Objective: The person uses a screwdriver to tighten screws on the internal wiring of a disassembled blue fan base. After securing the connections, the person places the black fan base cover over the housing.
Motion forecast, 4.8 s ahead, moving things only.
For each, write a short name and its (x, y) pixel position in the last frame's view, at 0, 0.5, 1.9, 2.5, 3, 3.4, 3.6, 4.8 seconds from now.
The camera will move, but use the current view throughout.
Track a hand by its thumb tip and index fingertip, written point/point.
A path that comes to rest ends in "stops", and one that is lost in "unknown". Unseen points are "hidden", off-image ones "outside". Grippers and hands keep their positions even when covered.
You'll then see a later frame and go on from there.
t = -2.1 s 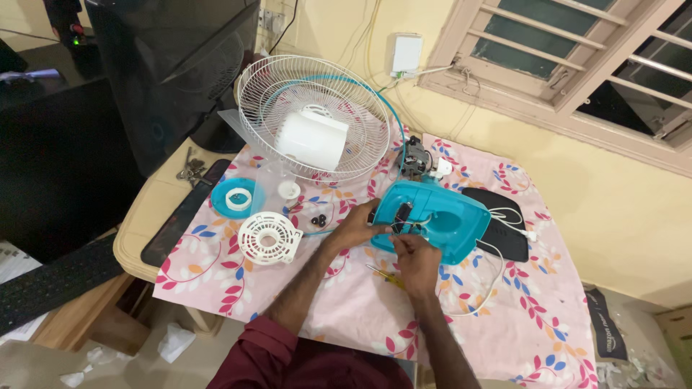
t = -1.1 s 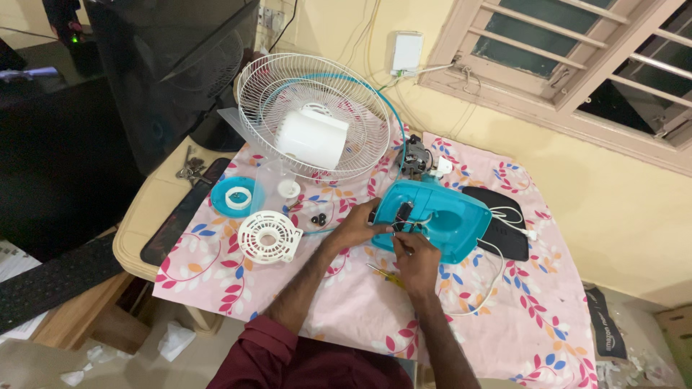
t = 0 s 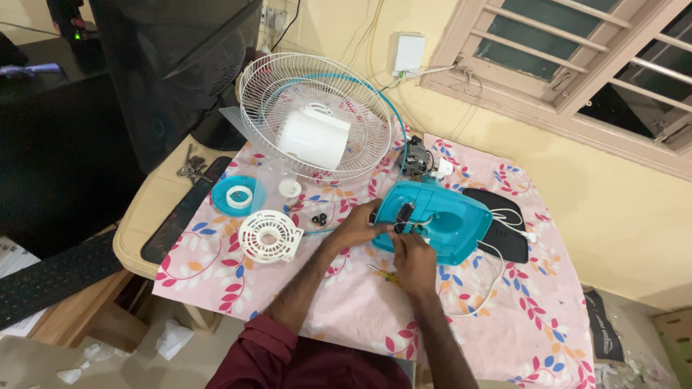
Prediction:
yellow-handled screwdriver: (387, 274) (387, 274) (387, 274) (387, 274) (387, 274) (410, 269) (419, 267) (413, 260)
right hand: (394, 237)/(396, 240) (393, 241)/(397, 239) (392, 236)/(398, 243) (391, 238)/(396, 246) (391, 237)/(397, 246) (402, 272)/(403, 268) (408, 258)/(412, 256) (404, 256)/(409, 251)

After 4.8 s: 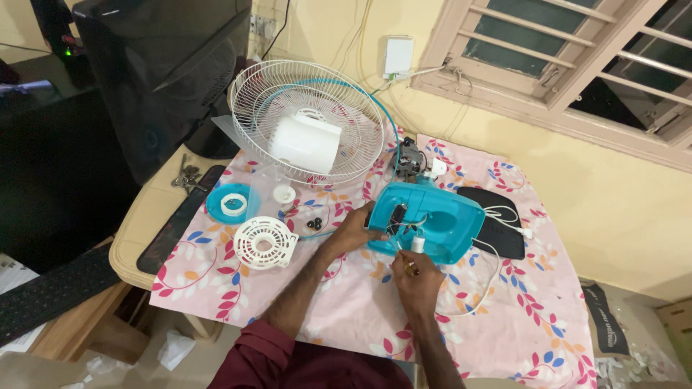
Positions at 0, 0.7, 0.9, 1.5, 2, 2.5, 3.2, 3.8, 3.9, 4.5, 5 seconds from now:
yellow-handled screwdriver: (408, 260) (400, 262) (400, 259) (401, 249) (396, 260) (398, 257) (397, 254) (395, 262) (393, 257) stops
right hand: (398, 257)/(403, 252) (394, 255)/(400, 253) (394, 260)/(398, 253) (393, 257)/(393, 251) (394, 260)/(397, 251) (389, 257)/(403, 255) (392, 260)/(405, 254) (392, 268)/(395, 267) (390, 264)/(394, 270) (398, 268)/(403, 261) (396, 255)/(403, 262)

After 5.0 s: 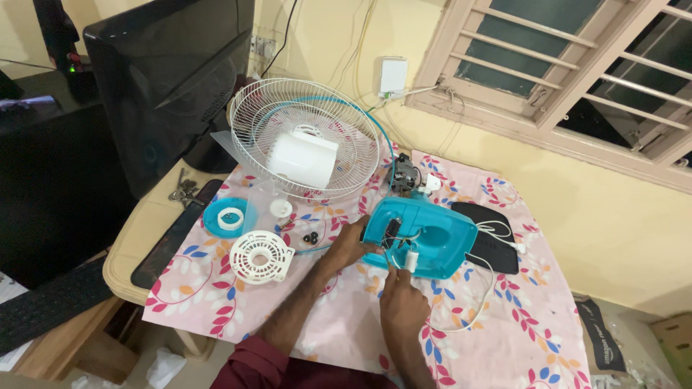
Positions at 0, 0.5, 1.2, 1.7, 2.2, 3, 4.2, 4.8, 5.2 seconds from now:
right hand: (391, 269)/(398, 276) (385, 279)/(392, 280) (385, 278)/(396, 275) (393, 274)/(398, 277) (384, 284)/(392, 287) (390, 278)/(398, 281) (389, 272)/(405, 273) (386, 277)/(394, 281) (388, 267)/(399, 274)

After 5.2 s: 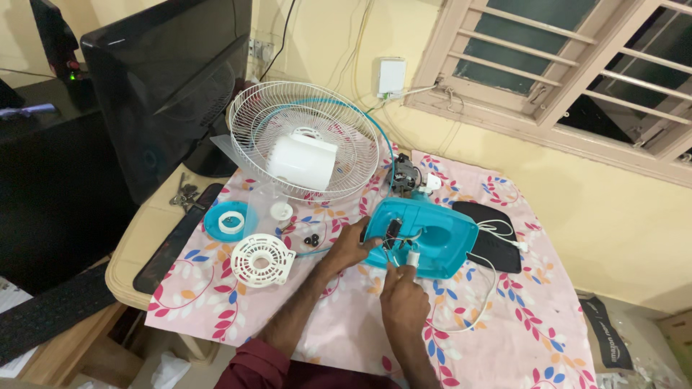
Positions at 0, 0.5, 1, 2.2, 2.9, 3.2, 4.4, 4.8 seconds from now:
yellow-handled screwdriver: (395, 266) (394, 270) (400, 273) (391, 269) (412, 248) (415, 246) (413, 244) (410, 243)
left hand: (380, 242)/(375, 231) (380, 242)/(376, 230) (380, 241)/(375, 229) (381, 240)/(376, 228) (380, 241)/(379, 224) (394, 225)/(386, 202) (395, 227)/(390, 207) (396, 227)/(390, 207)
right hand: (390, 268)/(401, 275) (393, 277)/(400, 285) (394, 281)/(405, 277) (397, 275)/(388, 282) (413, 254)/(415, 257) (411, 247)/(415, 244) (405, 238)/(416, 241) (405, 245)/(413, 250)

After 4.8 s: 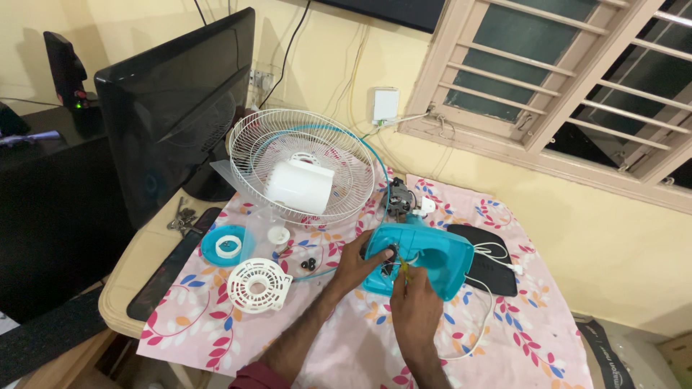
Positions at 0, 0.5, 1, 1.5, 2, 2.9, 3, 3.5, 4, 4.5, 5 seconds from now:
right hand: (400, 272)/(408, 277) (409, 258)/(410, 271) (399, 275)/(409, 273) (399, 268)/(405, 273) (401, 268)/(416, 273) (406, 267)/(413, 278) (403, 270)/(416, 272) (398, 268)/(407, 277) (403, 266)/(418, 272) (404, 274)/(409, 271) (410, 270)/(410, 271)

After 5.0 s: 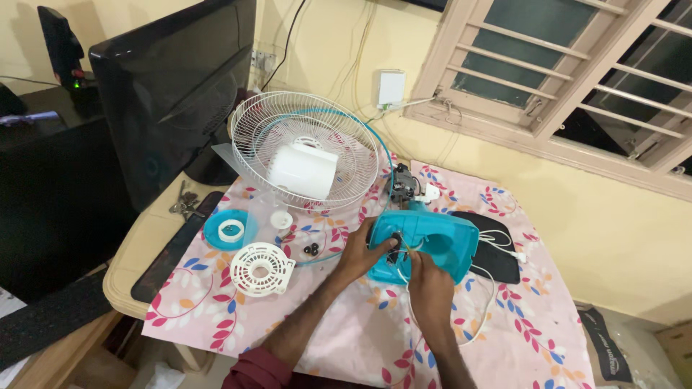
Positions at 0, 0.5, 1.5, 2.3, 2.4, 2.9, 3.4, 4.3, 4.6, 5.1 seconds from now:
blue plastic fan base: (423, 249) (427, 250) (427, 251) (426, 251) (426, 249) (411, 242) stops
yellow-handled screwdriver: (410, 250) (405, 287) (407, 291) (402, 281) (406, 283) (425, 276) (407, 274) (439, 264) (426, 265) (426, 262)
white cylindrical capacitor: hidden (421, 273) (421, 273) (421, 273) (421, 273) (421, 273) (408, 266) (427, 251) (417, 254) (413, 252)
left hand: (394, 242)/(383, 220) (390, 265)/(389, 239) (390, 265)/(387, 240) (390, 263)/(386, 236) (388, 262)/(382, 236) (374, 248)/(368, 222) (362, 244)/(365, 220) stops
right hand: (414, 255)/(414, 256) (400, 292)/(406, 289) (400, 289)/(406, 288) (406, 284)/(392, 289) (401, 286)/(389, 294) (415, 274)/(418, 274) (396, 274)/(407, 276) (420, 258)/(432, 245) (414, 261)/(421, 248) (413, 261)/(420, 248)

